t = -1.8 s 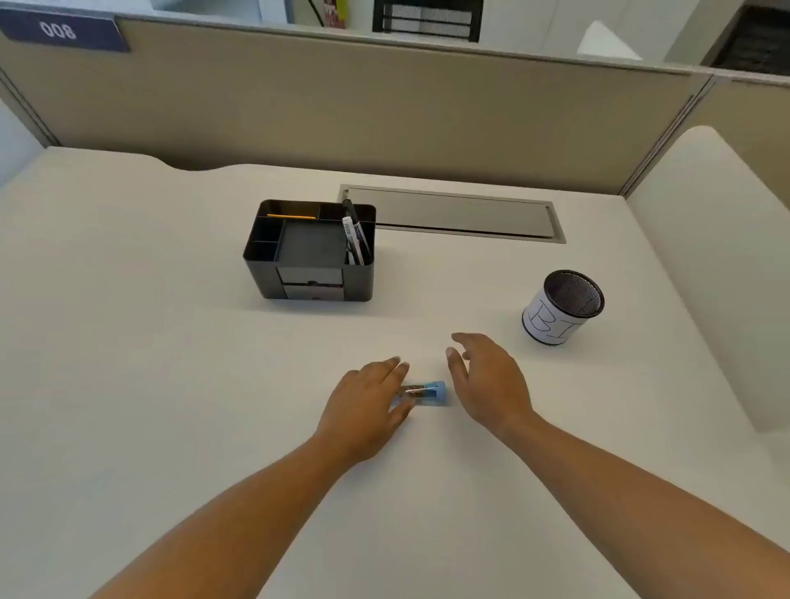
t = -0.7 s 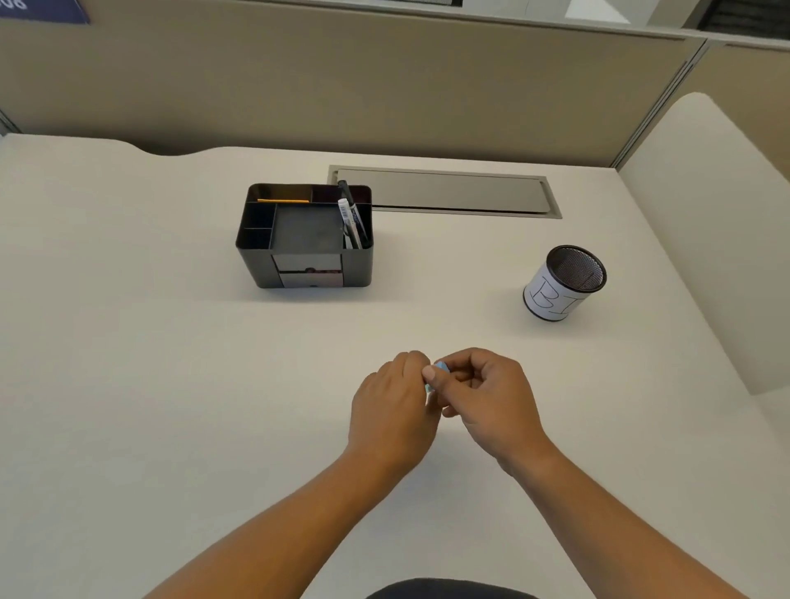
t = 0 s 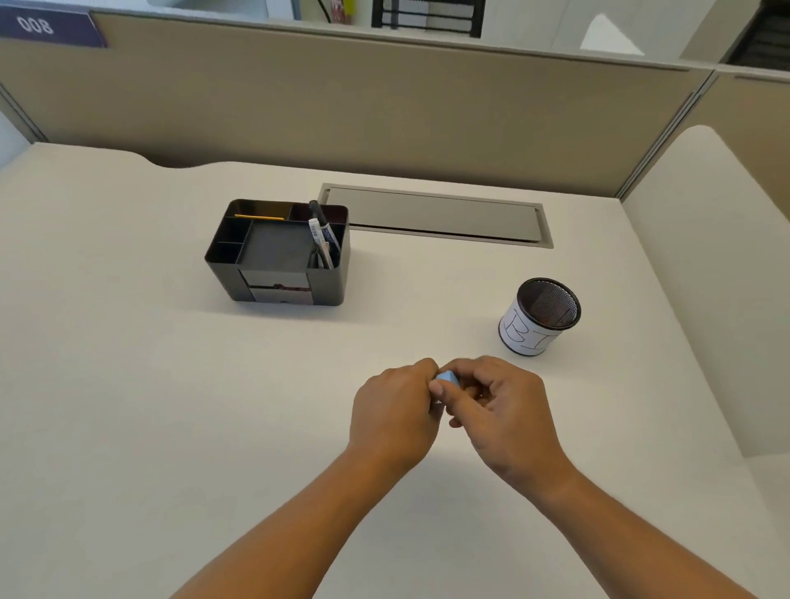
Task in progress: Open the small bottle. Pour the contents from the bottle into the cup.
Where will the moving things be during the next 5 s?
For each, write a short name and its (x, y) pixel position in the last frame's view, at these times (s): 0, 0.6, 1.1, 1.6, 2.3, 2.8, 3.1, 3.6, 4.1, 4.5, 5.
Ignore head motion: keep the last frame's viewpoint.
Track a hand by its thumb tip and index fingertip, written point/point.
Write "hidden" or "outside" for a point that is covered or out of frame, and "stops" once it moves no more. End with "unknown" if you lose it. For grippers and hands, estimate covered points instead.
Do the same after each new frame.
small clear bottle: (409, 388) (446, 358) (454, 341) (478, 310) (528, 287) (528, 284) (537, 283) (540, 289) (551, 291) (551, 295) (539, 292)
blue bottle cap: (447, 378) (476, 347) (503, 334) (477, 389) stops
left hand: (432, 389)/(432, 400) (466, 368)/(460, 348) (463, 350)/(464, 325) (489, 319)/(482, 292) (529, 290)/(530, 273) (532, 296)/(539, 275) (541, 297)/(545, 288) (552, 302)/(541, 291) (564, 302)/(548, 295) (553, 303)/(552, 291) (543, 299)/(546, 284)
right hand: (433, 385)/(434, 376) (469, 356)/(469, 333) (502, 336)/(499, 323) (474, 392)/(474, 381) stops

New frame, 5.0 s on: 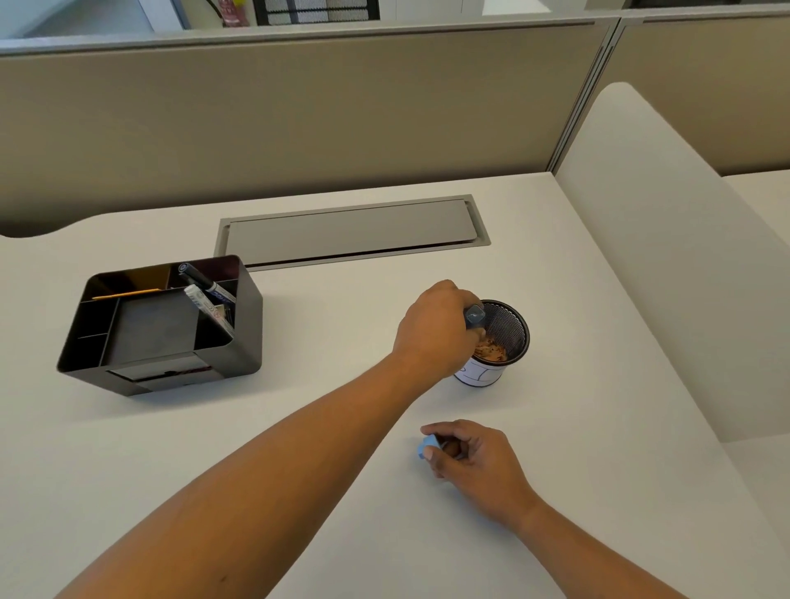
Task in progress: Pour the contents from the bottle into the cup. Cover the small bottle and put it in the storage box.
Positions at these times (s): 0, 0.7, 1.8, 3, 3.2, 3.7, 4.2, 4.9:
small clear bottle: (475, 317) (467, 325) (284, 485) (285, 503) (286, 504) (280, 514) (264, 472) (129, 332)
blue bottle cap: (428, 446) (440, 438) (341, 471) (320, 499) (326, 494) (327, 497) (295, 468) (158, 325)
left hand: (481, 326)/(482, 307) (474, 339)/(465, 310) (292, 500)/(278, 465) (302, 517)/(287, 484) (302, 519)/(288, 486) (299, 525)/(283, 494) (268, 482)/(265, 444) (136, 341)/(129, 315)
right hand: (425, 449)/(421, 431) (434, 457)/(432, 426) (340, 489)/(331, 455) (316, 507)/(309, 485) (322, 496)/(311, 487) (325, 489)/(310, 497) (296, 473)/(292, 455) (318, 491)/(312, 485)

